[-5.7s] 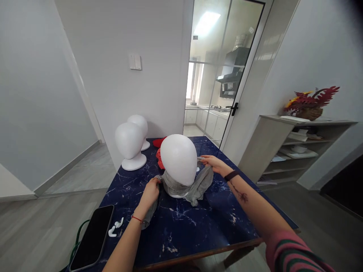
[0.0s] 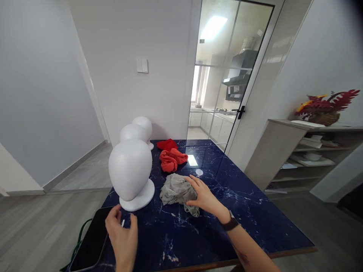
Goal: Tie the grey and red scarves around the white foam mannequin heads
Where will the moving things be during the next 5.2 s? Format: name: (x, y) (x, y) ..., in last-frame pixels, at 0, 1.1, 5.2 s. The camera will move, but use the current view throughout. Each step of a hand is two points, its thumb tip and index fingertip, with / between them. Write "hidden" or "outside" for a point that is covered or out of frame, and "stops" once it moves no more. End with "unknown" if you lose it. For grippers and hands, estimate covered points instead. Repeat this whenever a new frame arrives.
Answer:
left hand: (135, 210)/(124, 201) (166, 195)/(166, 200) unknown
right hand: (188, 203)/(185, 180) (217, 173)/(213, 176) (191, 177)/(190, 172)

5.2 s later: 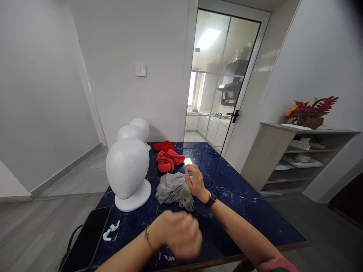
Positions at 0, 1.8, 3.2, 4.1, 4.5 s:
grey scarf: (174, 190) (181, 194) (182, 192) (197, 186) (197, 178)
right hand: (188, 176)/(186, 172) (190, 174)/(185, 174) (186, 195)/(183, 180) (179, 200)/(174, 185) (213, 168)/(210, 166)

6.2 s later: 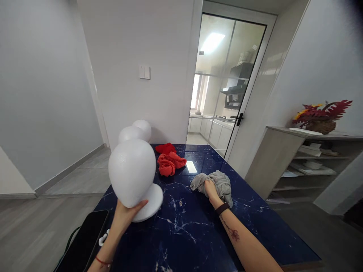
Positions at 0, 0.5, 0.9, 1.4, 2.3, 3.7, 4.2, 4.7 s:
white foam mannequin head: (133, 175) (170, 172) (171, 171) (170, 170) stops
grey scarf: (214, 186) (215, 185) (215, 186) (215, 186) (201, 222) (176, 184) (176, 134) (196, 187)
left hand: (146, 199)/(134, 187) (175, 195)/(165, 183) (175, 194)/(163, 182) (174, 193)/(162, 179) (165, 249)/(177, 226) (135, 172)/(135, 184) (126, 158)/(128, 152) (145, 185)/(146, 180)
right hand: (204, 178)/(202, 181) (204, 178)/(202, 181) (203, 178)/(200, 181) (203, 179)/(199, 181) outside/(177, 244) (219, 184)/(210, 186) (210, 130)/(207, 138) (187, 175)/(188, 180)

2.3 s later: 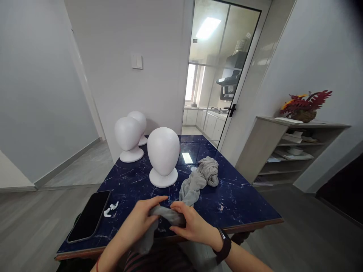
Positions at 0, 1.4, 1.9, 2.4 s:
grey scarf: (188, 193) (166, 162) (168, 122) (186, 169)
left hand: (159, 212)/(168, 197) (131, 154)/(132, 163) (123, 145)/(124, 140) (141, 169)/(142, 165)
right hand: (173, 228)/(168, 209) (201, 160)/(195, 164) (199, 119)/(196, 126) (179, 160)/(180, 164)

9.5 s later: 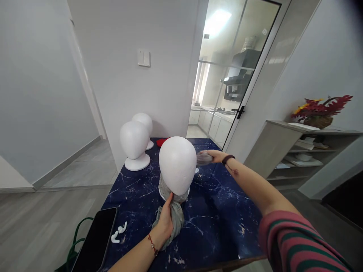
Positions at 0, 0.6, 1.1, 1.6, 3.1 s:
grey scarf: (176, 206) (181, 213) (178, 219) (175, 227) (176, 215)
left hand: (174, 193)/(182, 192) (174, 192)/(183, 190) (169, 215)/(168, 209) (159, 217)/(165, 209) (172, 227)/(175, 226)
right hand: (202, 156)/(201, 157) (185, 236)/(178, 225) (179, 216)/(178, 220) (179, 213)/(176, 215) (182, 223)/(176, 212)

